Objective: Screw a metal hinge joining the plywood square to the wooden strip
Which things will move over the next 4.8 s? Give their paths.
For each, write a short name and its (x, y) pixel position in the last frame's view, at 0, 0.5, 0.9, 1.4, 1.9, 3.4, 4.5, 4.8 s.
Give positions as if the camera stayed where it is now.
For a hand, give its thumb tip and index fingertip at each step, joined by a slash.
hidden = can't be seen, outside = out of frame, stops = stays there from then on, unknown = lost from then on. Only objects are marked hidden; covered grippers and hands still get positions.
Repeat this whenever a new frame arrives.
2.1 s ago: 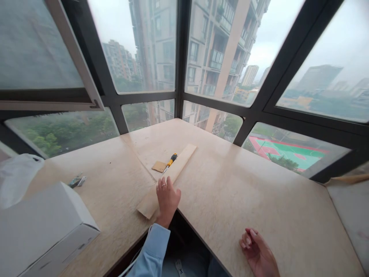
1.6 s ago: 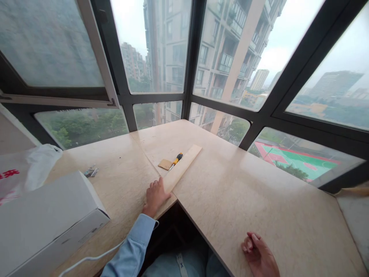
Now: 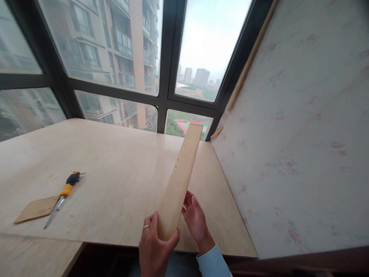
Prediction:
long wooden strip: (179, 181) (207, 203) (215, 208) (212, 207) (215, 210) (219, 210) stops
small plywood square: (37, 209) (37, 209) (37, 209) (37, 209) (37, 209) (37, 209) (42, 209) (28, 202)
left hand: (172, 228)/(159, 212) (204, 253)/(184, 224) (221, 259)/(198, 224) (221, 254)/(198, 221) (224, 252)/(206, 223) (82, 195)/(81, 188) (23, 231)/(40, 206) (21, 222)/(20, 203)
right hand: (194, 196)/(185, 192) (209, 195)/(205, 192) (216, 197)/(214, 198) (214, 195)/(212, 199) (213, 197)/(214, 200) (202, 209)/(204, 197) (166, 194)/(167, 189) (166, 194)/(167, 189)

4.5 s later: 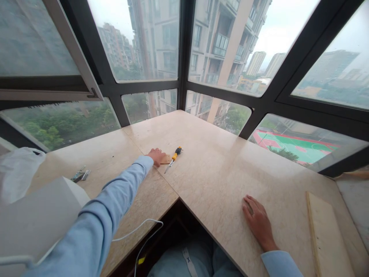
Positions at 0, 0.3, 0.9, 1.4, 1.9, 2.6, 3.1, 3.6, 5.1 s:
small plywood square: (165, 159) (162, 152) (214, 162) (297, 223) (306, 227) (312, 235) (310, 233) (309, 232) (305, 230)
left hand: (158, 166)/(164, 157) (159, 161)/(160, 151) (210, 172)/(211, 156) (284, 231)/(289, 213) (291, 231)/(298, 215) (304, 245)/(305, 221) (298, 239)/(302, 216) (294, 235)/(303, 216) (298, 241)/(298, 214)
right hand: (244, 205)/(243, 198) (244, 205)/(243, 199) (244, 206)/(241, 199) (337, 269)/(326, 256) (329, 249)/(336, 234) (317, 243)/(317, 229) (316, 245)/(319, 234) (316, 246)/(325, 229) (315, 244)/(317, 227)

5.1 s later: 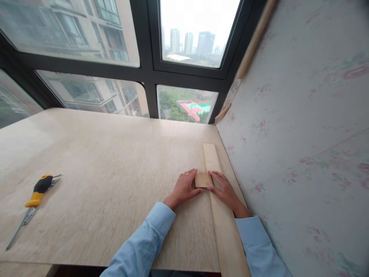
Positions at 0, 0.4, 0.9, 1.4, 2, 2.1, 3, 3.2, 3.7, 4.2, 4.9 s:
small plywood square: (203, 179) (203, 180) (203, 179) (203, 178) (203, 179) (203, 179) (203, 178) (203, 179) (202, 180) (193, 176) (195, 180)
left hand: (202, 191)/(198, 170) (202, 190)/(198, 170) (201, 189)/(198, 169) (202, 189)/(198, 170) (202, 189)/(198, 170) (202, 189)/(198, 169) (200, 188)/(197, 168) (201, 188)/(197, 168) (200, 190)/(199, 170) (193, 184)/(188, 168) (191, 190)/(189, 173)

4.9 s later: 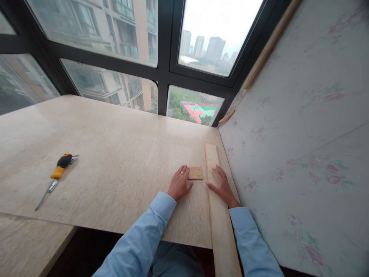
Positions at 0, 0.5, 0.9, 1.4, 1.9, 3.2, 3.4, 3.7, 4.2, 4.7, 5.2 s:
small metal hinge: (53, 185) (53, 185) hidden hidden hidden hidden hidden hidden (146, 164) (182, 173) (200, 171)
left hand: (192, 182)/(191, 167) (164, 186)/(163, 172) (63, 183)/(58, 175) (49, 191)/(51, 184) (49, 194)/(48, 186) (47, 197)/(53, 191) (42, 199)/(51, 191) (48, 189)/(55, 181) (146, 165)/(148, 166) (183, 176)/(183, 175) (200, 173)/(201, 173)
right hand: (207, 182)/(212, 168) (209, 183)/(211, 172) (210, 183)/(212, 173) (210, 183)/(212, 173) (209, 183)/(212, 172) (209, 182)/(212, 172) (209, 182)/(211, 172) (209, 182)/(212, 173) (209, 182)/(211, 172) (200, 185)/(200, 171) (201, 174)/(198, 172)

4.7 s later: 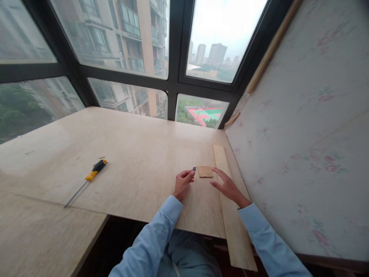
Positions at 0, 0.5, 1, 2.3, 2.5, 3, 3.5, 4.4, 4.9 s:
small metal hinge: (194, 170) (210, 169) (211, 171) (213, 172) (212, 173) (214, 171) (217, 172) stops
left hand: (195, 172)/(195, 172) (211, 170)/(211, 171) (215, 174)/(215, 172) (214, 174)/(215, 173) (214, 174)/(214, 175) (215, 173)/(215, 174) stops
right hand: (211, 181)/(210, 169) (211, 170)/(209, 170) (213, 171)/(210, 170) (215, 172)/(212, 171) (215, 173)/(212, 172) (216, 176)/(217, 164) (216, 176)/(216, 167) (224, 169)/(224, 165) (219, 171)/(224, 165)

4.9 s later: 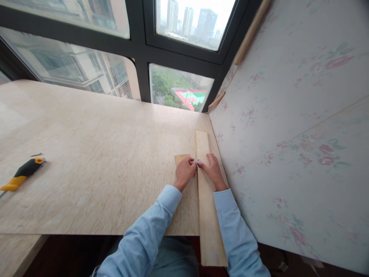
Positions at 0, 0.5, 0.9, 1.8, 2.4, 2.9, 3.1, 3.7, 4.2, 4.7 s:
long wooden strip: (206, 192) (206, 192) (206, 192) (198, 190) (195, 191) (195, 193) stops
small metal hinge: (197, 162) (197, 162) (196, 164) (191, 164) (194, 166) (191, 169) (189, 170) (189, 170) (189, 171) (190, 174)
left hand: (196, 162)/(195, 162) (200, 166)/(198, 170) (199, 168)/(199, 172) (189, 166)/(194, 166) (192, 167)/(196, 168) (191, 172)/(193, 172) (190, 172)/(191, 173) (190, 171)/(187, 175) (190, 172)/(187, 176) (190, 169)/(190, 171)
right hand: (199, 162)/(205, 154) (200, 162)/(207, 153) (199, 163)/(208, 152) (198, 165)/(208, 151) (198, 164)/(201, 157) (200, 164)/(202, 158) (196, 167)/(201, 158) (195, 167)/(201, 159) (191, 169)/(201, 158) (191, 170)/(201, 156)

